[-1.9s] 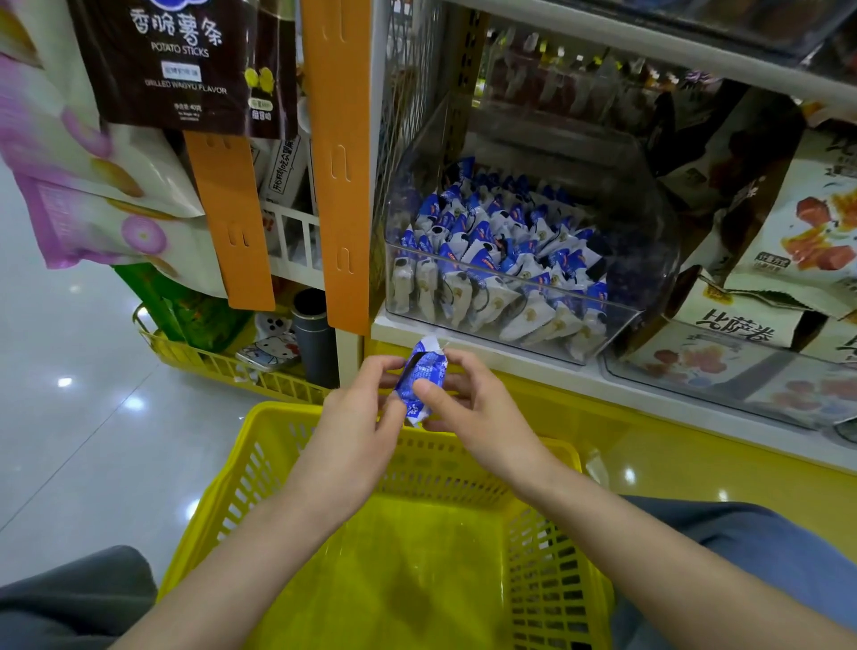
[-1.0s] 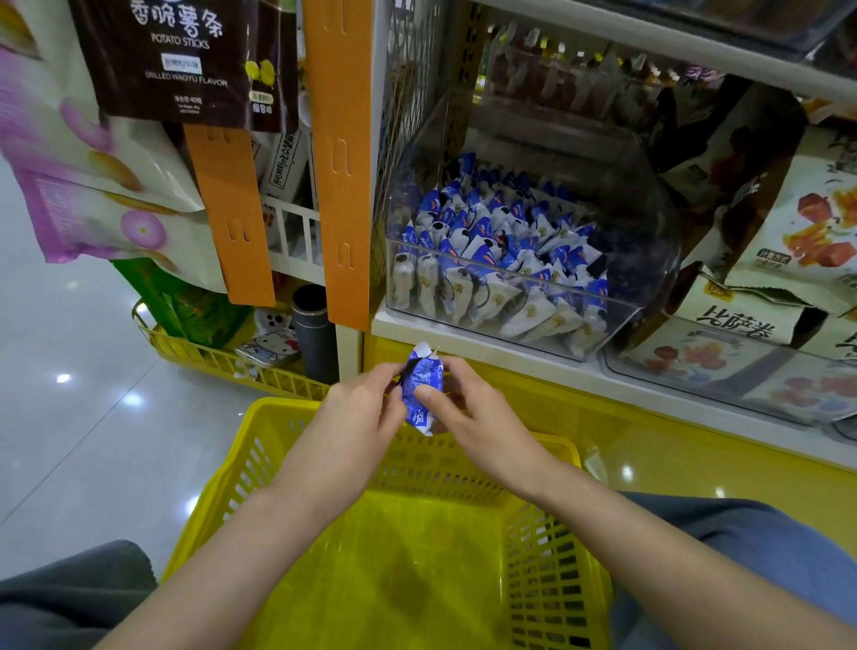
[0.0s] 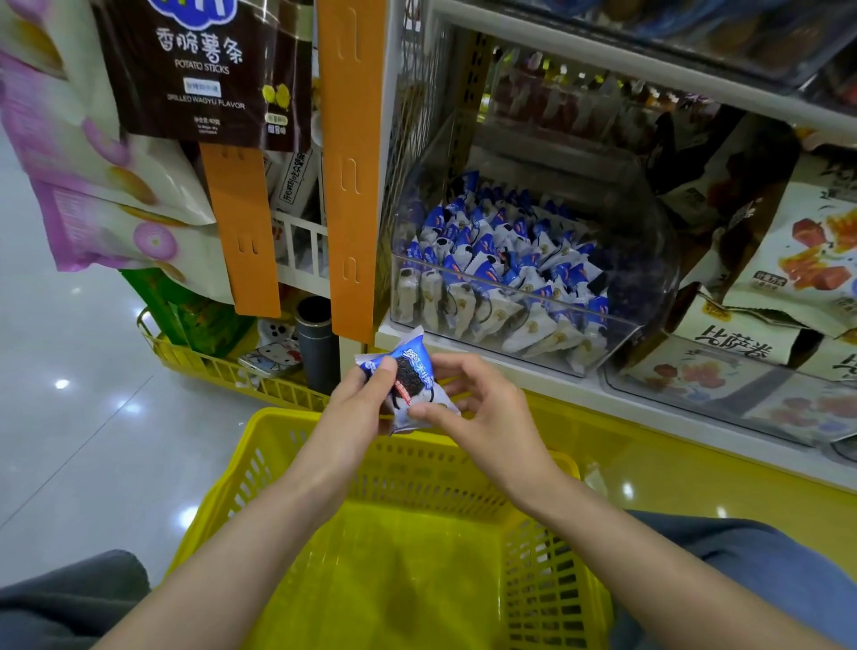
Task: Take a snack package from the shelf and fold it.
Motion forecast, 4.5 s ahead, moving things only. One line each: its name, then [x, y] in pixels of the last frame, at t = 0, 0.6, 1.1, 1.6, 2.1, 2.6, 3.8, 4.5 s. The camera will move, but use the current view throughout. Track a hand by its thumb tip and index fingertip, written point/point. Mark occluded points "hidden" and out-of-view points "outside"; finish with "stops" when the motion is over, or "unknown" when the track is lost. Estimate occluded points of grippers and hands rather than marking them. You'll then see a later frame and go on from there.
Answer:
blue and white cookie packet: [406, 383] [416, 360] [412, 355] [411, 377] [438, 337] [511, 280] hidden hidden
blue and white cookie packet: hidden hidden hidden [475, 312] [409, 399] [411, 395] [406, 389] [428, 430]
left hand: [393, 357]/[411, 361] [415, 343]/[414, 329] [410, 338]/[409, 326] [385, 337]/[420, 354] [430, 371]/[452, 358] [430, 363]/[443, 363] [410, 356]/[411, 348] [429, 386]/[428, 396]
right hand: [405, 407]/[418, 358] [539, 253]/[527, 248] [540, 289]/[540, 297] [503, 271]/[495, 273] [446, 322]/[428, 325] [518, 251]/[500, 286] [495, 258]/[513, 285] [433, 369]/[436, 396]

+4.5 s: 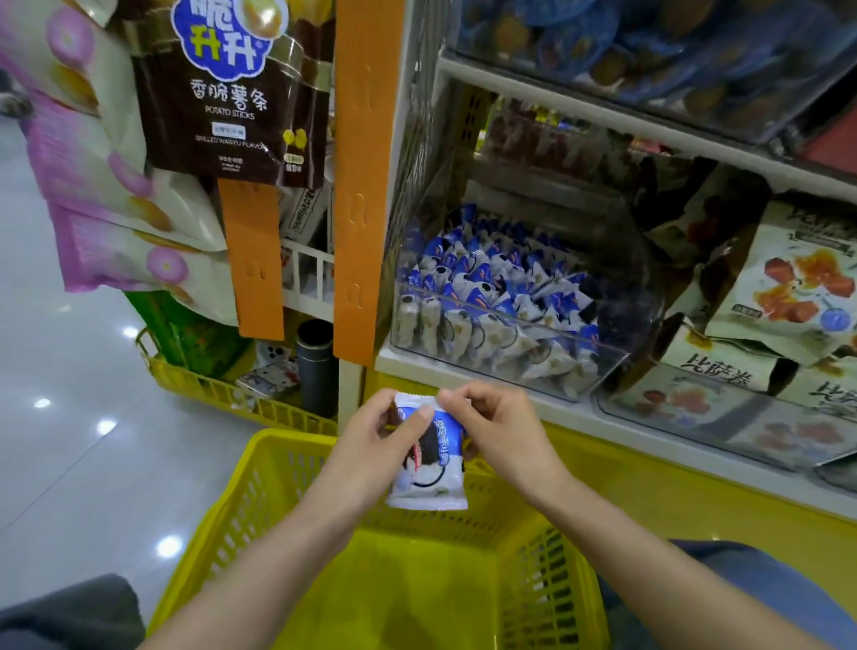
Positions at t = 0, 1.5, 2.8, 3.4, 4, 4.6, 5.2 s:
blue and white cookie packet: [428, 452] [413, 447] [436, 397] [432, 412] [416, 437] [428, 416] [408, 394]
left hand: [429, 408]/[428, 418] [412, 397]/[419, 413] [407, 390]/[423, 383] [411, 412]/[421, 405] [408, 405]/[399, 419] [423, 404]/[433, 398] [423, 393]/[428, 381]
right hand: [434, 391]/[437, 418] [426, 412]/[427, 411] [442, 390]/[435, 379] [423, 413]/[432, 407] [401, 445]/[424, 431] [391, 453]/[423, 382] [435, 409]/[416, 404]

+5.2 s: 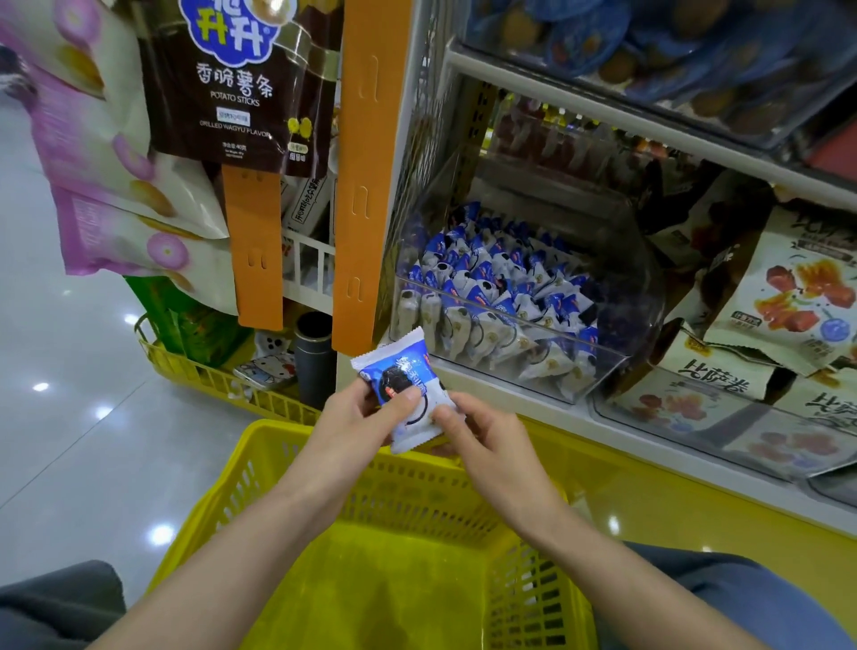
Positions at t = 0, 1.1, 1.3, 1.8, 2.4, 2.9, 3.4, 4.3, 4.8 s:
blue and white cookie packet: [404, 390] [418, 374] [420, 376] [429, 360] [438, 361] [446, 362] [551, 300] [538, 312] hidden
blue and white cookie packet: hidden hidden hidden [500, 310] [434, 382] [387, 350] [397, 342] [403, 354] [435, 409]
left hand: [419, 390]/[425, 377] [426, 370]/[425, 354] [429, 371]/[427, 354] [420, 350]/[429, 336] [425, 372]/[446, 366] [412, 356]/[401, 327] [391, 348]/[395, 325] [398, 355]/[393, 331] [440, 432]/[427, 392]
right hand: [430, 406]/[412, 400] [530, 332]/[573, 329] [544, 331]/[546, 324] [513, 285]/[515, 261] [460, 333]/[438, 352] [432, 376]/[443, 336] [547, 292]/[564, 283] [512, 302]/[528, 312] [460, 383]/[455, 396]

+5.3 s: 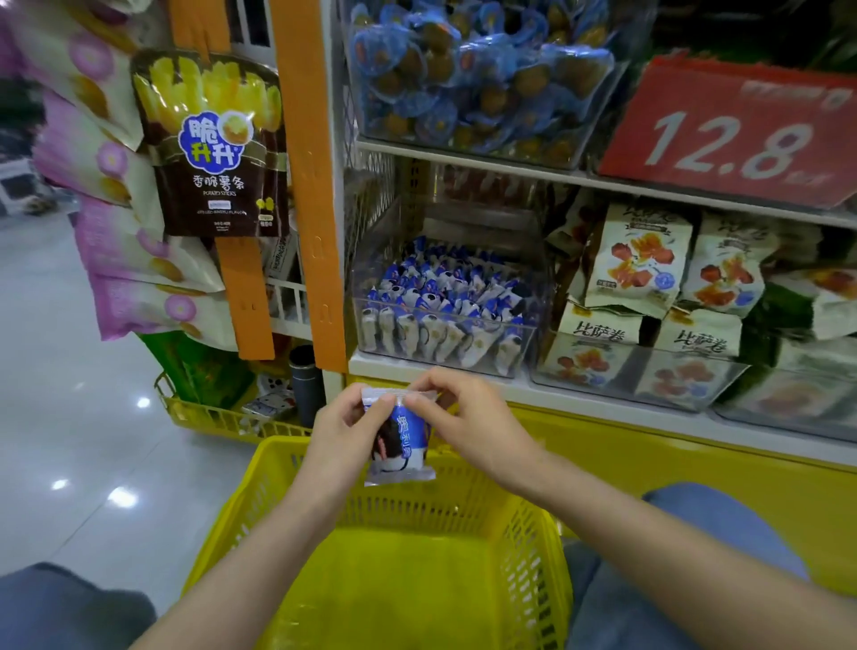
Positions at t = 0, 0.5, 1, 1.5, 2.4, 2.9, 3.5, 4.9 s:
blue and white cookie packet: [398, 436] [393, 357] [403, 407] [413, 415] [406, 383] [405, 399] [393, 390] [423, 319]
left hand: [390, 391]/[402, 402] [386, 381]/[383, 371] [394, 371]/[393, 379] [388, 375]/[391, 389] [408, 393]/[394, 367] [392, 386]/[390, 375] [400, 376]/[400, 378] [424, 308]/[419, 296]
right hand: [398, 393]/[402, 405] [426, 333]/[426, 340] [393, 390]/[394, 363] [400, 383]/[404, 384] [412, 377]/[405, 379] [393, 400]/[408, 383] [386, 420]/[386, 372] [476, 269]/[468, 263]

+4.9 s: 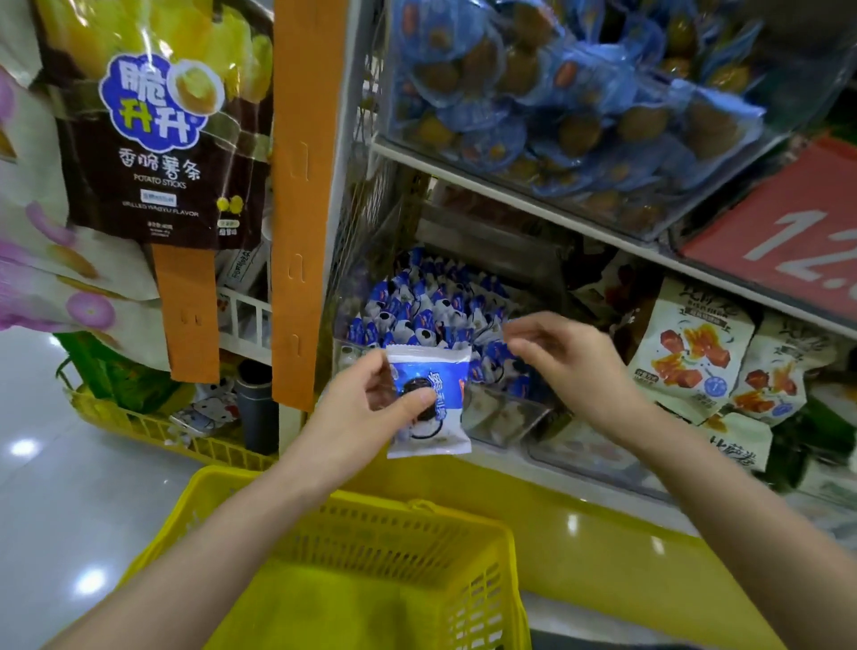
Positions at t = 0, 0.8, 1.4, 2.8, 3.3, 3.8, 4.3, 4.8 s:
blue and white cookie packet: [428, 399] [396, 373] [432, 449] [491, 371] hidden hidden hidden hidden
blue and white cookie packet: hidden hidden [393, 422] [380, 395] [383, 404] [393, 416] [405, 430] [385, 471]
left hand: [432, 387]/[426, 365] [392, 355]/[388, 346] [403, 391]/[439, 402] [392, 373]/[396, 360] [394, 383]/[397, 370] [402, 392]/[406, 383] [415, 424]/[415, 401] [387, 417]/[394, 437]
right hand: [503, 341]/[492, 328] [531, 323]/[517, 324] [423, 393]/[418, 388] [475, 375]/[495, 376] [481, 384]/[498, 386] [475, 368]/[486, 375] [415, 395]/[411, 399] [392, 429]/[391, 430]

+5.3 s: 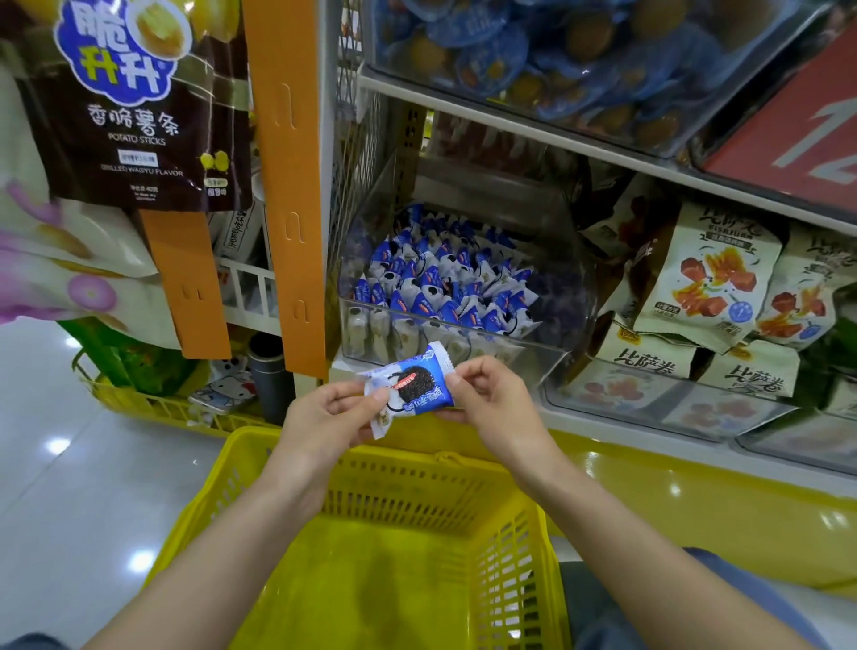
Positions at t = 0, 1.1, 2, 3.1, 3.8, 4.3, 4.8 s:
blue and white cookie packet: [408, 387] [395, 452] [388, 382] [400, 436] [415, 411] [534, 267] [518, 312]
left hand: [388, 389]/[377, 381] [389, 401]/[396, 406] [377, 381]/[393, 373] [384, 399]/[387, 401] [385, 390]/[397, 410] [416, 289]/[430, 270] [417, 314]/[418, 321]
right hand: [446, 374]/[449, 381] [405, 415]/[407, 409] [397, 416]/[400, 403] [390, 431]/[389, 400] [380, 441]/[401, 396] [535, 262]/[545, 247] [504, 322]/[524, 315]

